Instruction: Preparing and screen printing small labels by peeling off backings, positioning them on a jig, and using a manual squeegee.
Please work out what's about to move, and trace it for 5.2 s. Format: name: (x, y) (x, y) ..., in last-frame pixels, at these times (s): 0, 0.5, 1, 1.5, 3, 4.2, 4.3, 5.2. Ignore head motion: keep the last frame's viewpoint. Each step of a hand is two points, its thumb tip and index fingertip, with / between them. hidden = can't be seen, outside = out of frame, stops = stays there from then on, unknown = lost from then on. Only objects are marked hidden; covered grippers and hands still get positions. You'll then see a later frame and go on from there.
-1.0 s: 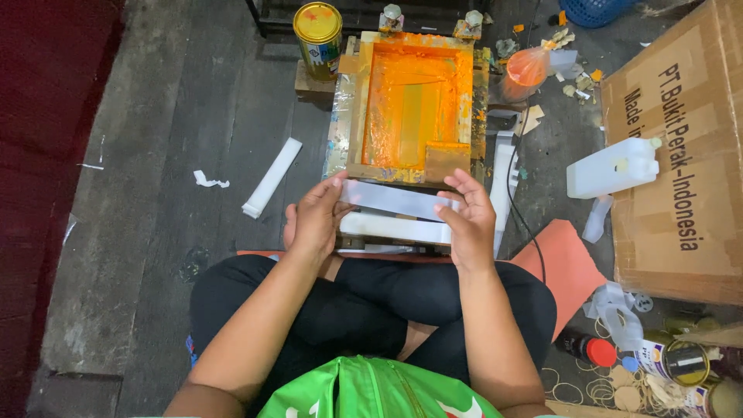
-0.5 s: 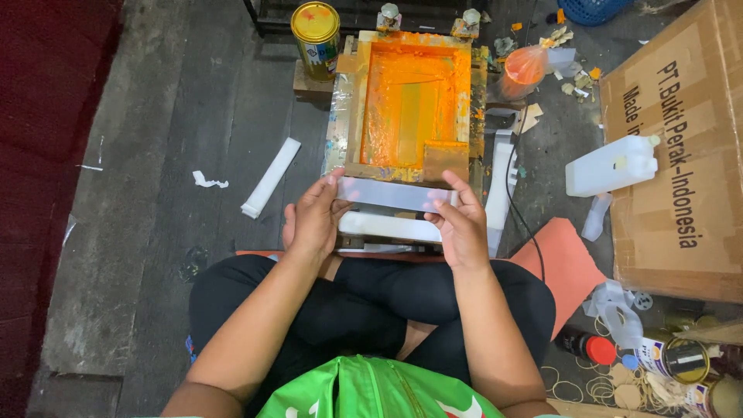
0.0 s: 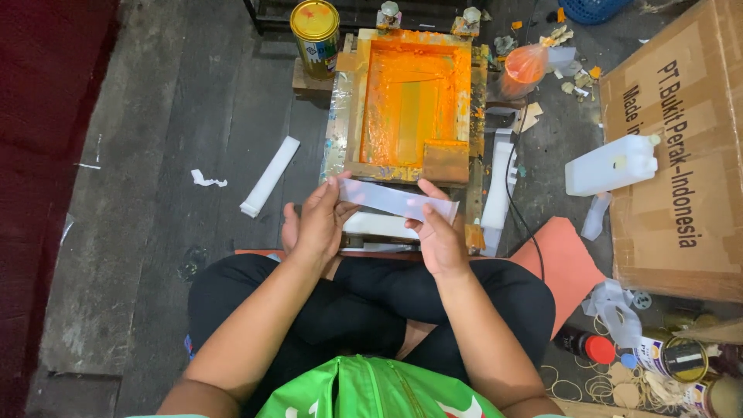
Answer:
translucent white label strip: (398, 201) (423, 211) (443, 226) (438, 203) (433, 195) (431, 193) (431, 193) (417, 191)
left hand: (332, 179)/(347, 171) (359, 188)/(381, 192) (392, 217)/(396, 234) (389, 194)/(393, 214) (389, 186)/(393, 186) (375, 180)/(374, 187) (374, 180)/(374, 185) (359, 175)/(358, 184)
right hand: (426, 206)/(424, 180) (422, 209)/(418, 187) (395, 218)/(389, 199) (382, 206)/(371, 191) (394, 190)/(387, 179) (402, 183)/(388, 174) stops

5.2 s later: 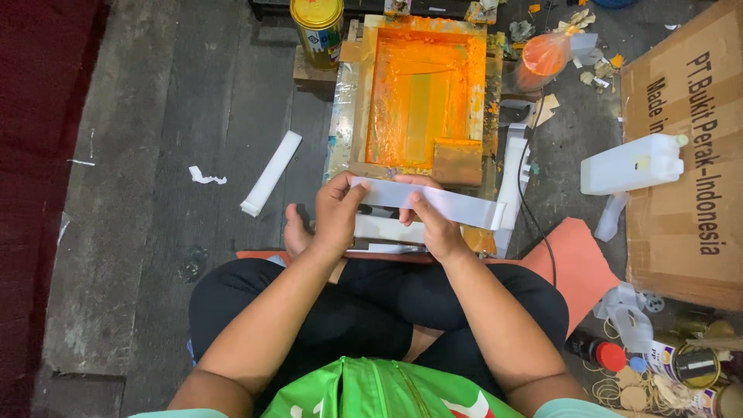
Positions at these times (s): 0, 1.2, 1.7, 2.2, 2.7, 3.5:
translucent white label strip: (427, 202) (398, 182) (381, 175) (371, 172) (362, 173) (341, 194)
left hand: (365, 184)/(364, 194) (335, 165)/(339, 171) (316, 158)/(325, 167) (305, 159)/(310, 170) (322, 161)/(345, 142) (407, 193)/(407, 194)
right hand: (412, 194)/(397, 180) (429, 185)/(411, 168) (439, 182)/(420, 165) (434, 180)/(426, 163) (427, 182)/(421, 164) (397, 199)/(386, 181)

